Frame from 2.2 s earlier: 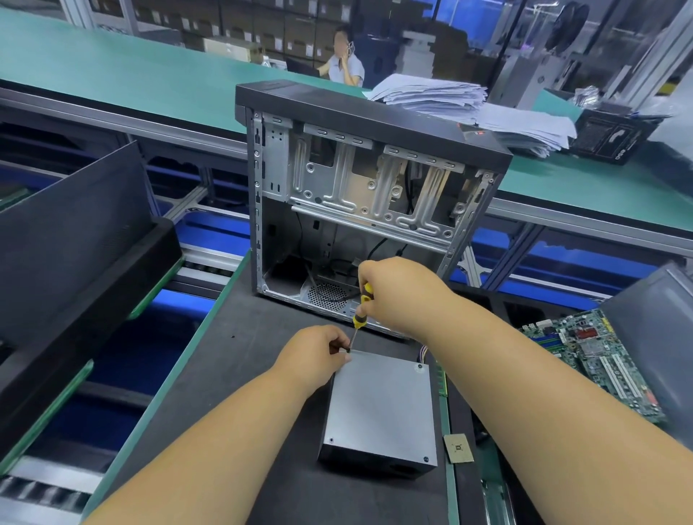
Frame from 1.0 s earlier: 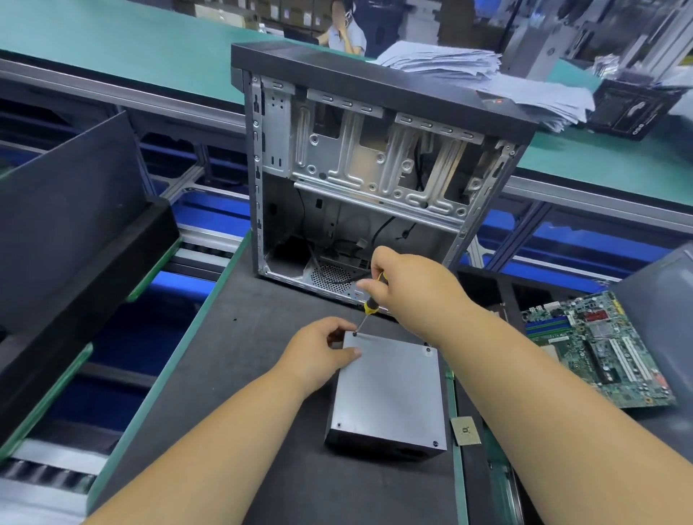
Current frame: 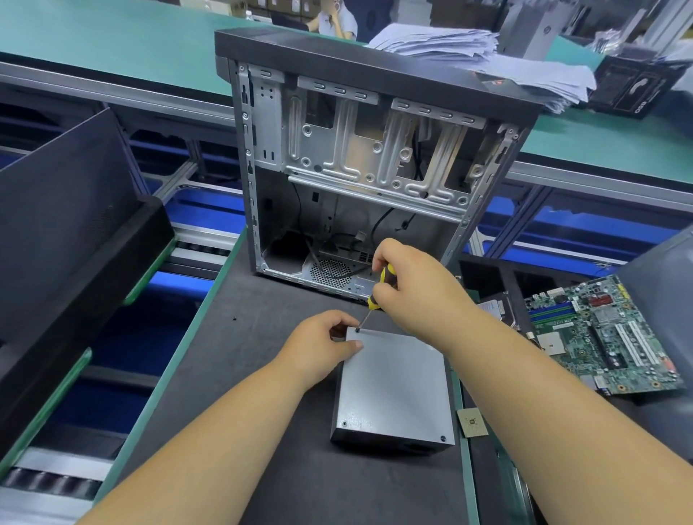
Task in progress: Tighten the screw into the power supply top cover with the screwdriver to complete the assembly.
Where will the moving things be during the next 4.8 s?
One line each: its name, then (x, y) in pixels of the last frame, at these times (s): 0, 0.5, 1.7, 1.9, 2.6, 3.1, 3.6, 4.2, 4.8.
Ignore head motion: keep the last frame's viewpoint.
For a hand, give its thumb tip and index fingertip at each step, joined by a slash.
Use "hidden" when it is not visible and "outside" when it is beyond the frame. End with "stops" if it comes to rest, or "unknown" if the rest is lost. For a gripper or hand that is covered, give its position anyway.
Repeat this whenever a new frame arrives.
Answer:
yellow and black screwdriver: (376, 298) (378, 300) (390, 292) (387, 294) (387, 293) (363, 301) (373, 312) (391, 288) (398, 286)
small black screw: (357, 330) (358, 330) (362, 326) (360, 327) (357, 326) (357, 328) (354, 324) (355, 310) (360, 307)
left hand: (362, 342)/(359, 324) (360, 334)/(362, 325) (337, 320)/(349, 315) (345, 322)/(352, 316) (353, 324)/(354, 316) (353, 326)/(355, 319) (349, 323)/(355, 322) (354, 316)/(358, 307) (359, 313)/(365, 304)
right hand: (377, 280)/(377, 274) (363, 277)/(385, 274) (393, 273)/(397, 275) (390, 274)/(392, 277) (389, 271)/(394, 274) (362, 294)/(359, 286) (364, 319)/(368, 312) (392, 283)/(397, 277) (401, 281)/(406, 276)

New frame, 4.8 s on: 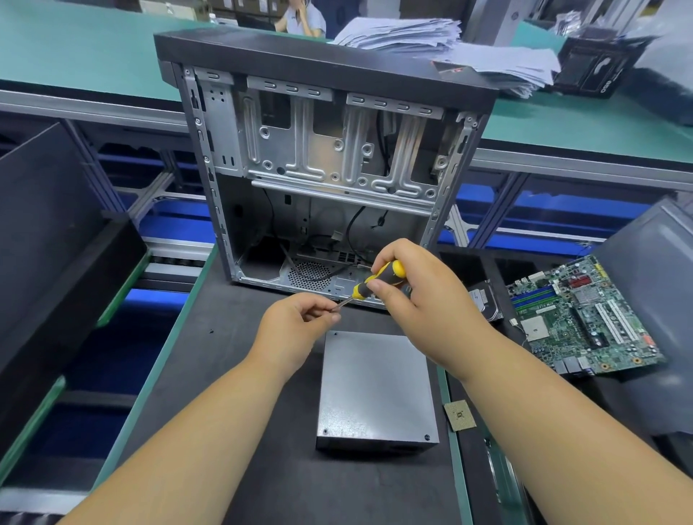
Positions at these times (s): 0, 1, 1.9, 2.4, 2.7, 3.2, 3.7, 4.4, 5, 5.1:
yellow and black screwdriver: (367, 287) (371, 288) (371, 292) (357, 300) (352, 299) (348, 298) (347, 303) (351, 298) (350, 298) (345, 298)
small black screw: (334, 311) (337, 311) (337, 321) (332, 332) stops
left hand: (336, 316)/(341, 307) (336, 317)/(342, 309) (341, 335)/(344, 306) (339, 349)/(339, 329) stops
right hand: (370, 282)/(374, 276) (375, 283)/(376, 278) (379, 282)/(378, 274) (359, 290)/(361, 281) (355, 288)/(353, 281) (334, 269)/(373, 274) (338, 266)/(342, 262) (341, 244)/(379, 272) (331, 252)/(378, 272) (335, 259)/(360, 262)

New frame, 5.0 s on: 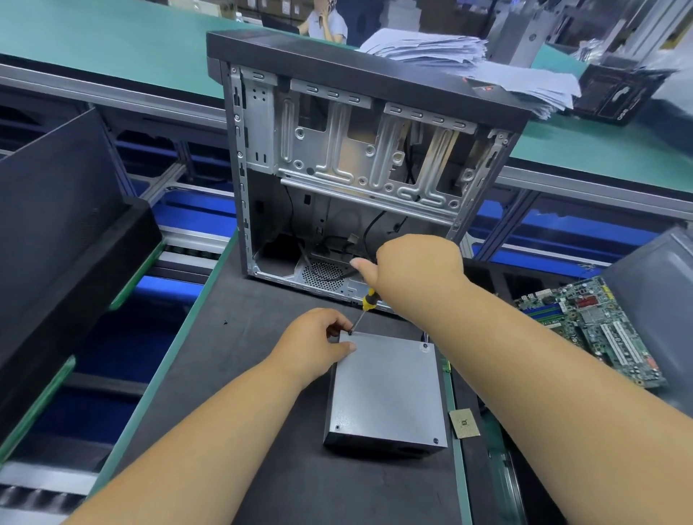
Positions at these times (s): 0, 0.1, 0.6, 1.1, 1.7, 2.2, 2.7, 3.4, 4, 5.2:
right hand: (356, 254)/(399, 277) (359, 261)/(382, 265) (352, 257)/(385, 276) (367, 245)/(399, 276) (359, 251)/(392, 274) (372, 250)/(409, 280) (365, 254)/(402, 283) (366, 265)/(387, 272) (369, 265)/(383, 271) (363, 281)/(376, 275)

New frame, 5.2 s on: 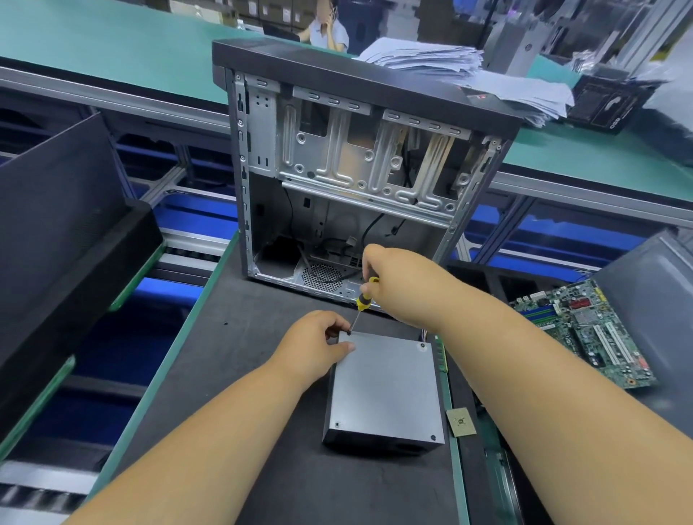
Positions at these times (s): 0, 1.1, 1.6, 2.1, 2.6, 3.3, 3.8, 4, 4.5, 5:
yellow and black screwdriver: (365, 300) (264, 296) (242, 312) (253, 292) (338, 319) (587, 482) (546, 486) (479, 450) (391, 424) (365, 413)
small black screw: (225, 323) (225, 323) (204, 316) (196, 294) (280, 322) (511, 485) (464, 494) (399, 462) (346, 490) (325, 477)
left hand: (352, 343)/(350, 328) (221, 336)/(223, 324) (201, 337)/(203, 324) (202, 317)/(216, 311) (283, 311)/(288, 313) (430, 409)/(438, 412) (401, 416)/(405, 407) (356, 404)/(366, 395) (322, 431)/(337, 403) (340, 434)/(343, 424)
right hand: (361, 281)/(375, 276) (270, 294)/(267, 290) (248, 310)/(244, 306) (272, 289)/(260, 283) (361, 312)/(350, 309) (624, 470)/(619, 473) (588, 477)/(584, 480) (521, 441)/(512, 438) (406, 409)/(407, 407) (377, 394)/(373, 390)

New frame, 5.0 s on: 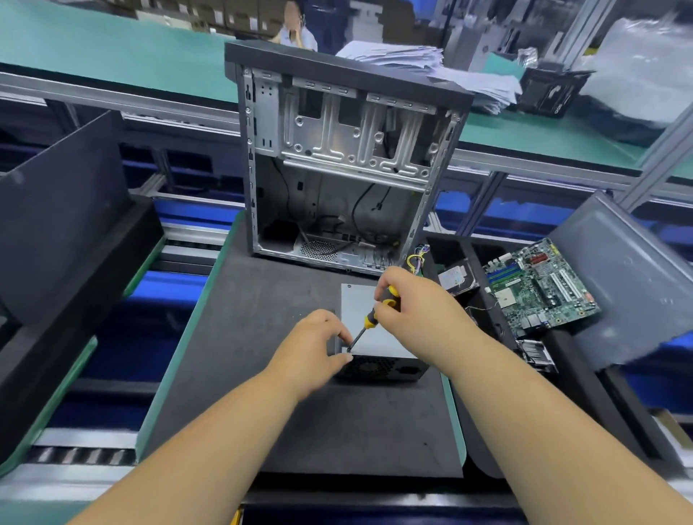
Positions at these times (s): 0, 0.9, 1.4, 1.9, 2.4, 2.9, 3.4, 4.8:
yellow and black screwdriver: (372, 318) (356, 321) (364, 322) (367, 321) (363, 323) (363, 326) (366, 323) (365, 320)
right hand: (380, 305)/(378, 301) (353, 293)/(356, 292) (355, 292)/(371, 285) (354, 282)/(380, 295) (360, 283)/(368, 285) (357, 284)/(380, 296) (371, 292)/(376, 288) (367, 295)/(372, 291)

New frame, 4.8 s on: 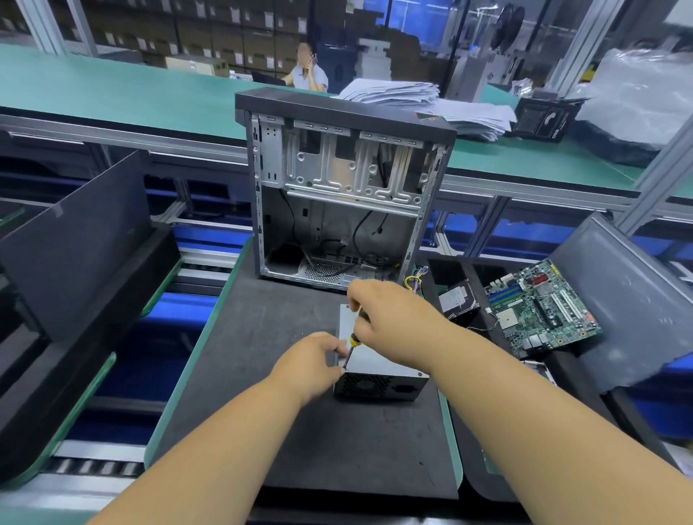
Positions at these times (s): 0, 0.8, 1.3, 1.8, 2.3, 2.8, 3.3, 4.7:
yellow and black screwdriver: (355, 338) (359, 337) (356, 335) (361, 340) (361, 339) (358, 339) (356, 338) (436, 375)
left hand: (340, 369)/(348, 357) (340, 369)/(349, 356) (339, 371)/(349, 356) (339, 371)/(349, 358) (339, 371)/(349, 357) (339, 371)/(350, 356) (337, 370)/(348, 357) (350, 329)/(359, 324)
right hand: (357, 314)/(361, 311) (363, 315)/(359, 305) (351, 314)/(355, 303) (350, 306)/(366, 315) (354, 310)/(386, 320) (351, 304)/(369, 305) (355, 315)/(368, 312) (439, 388)/(443, 383)

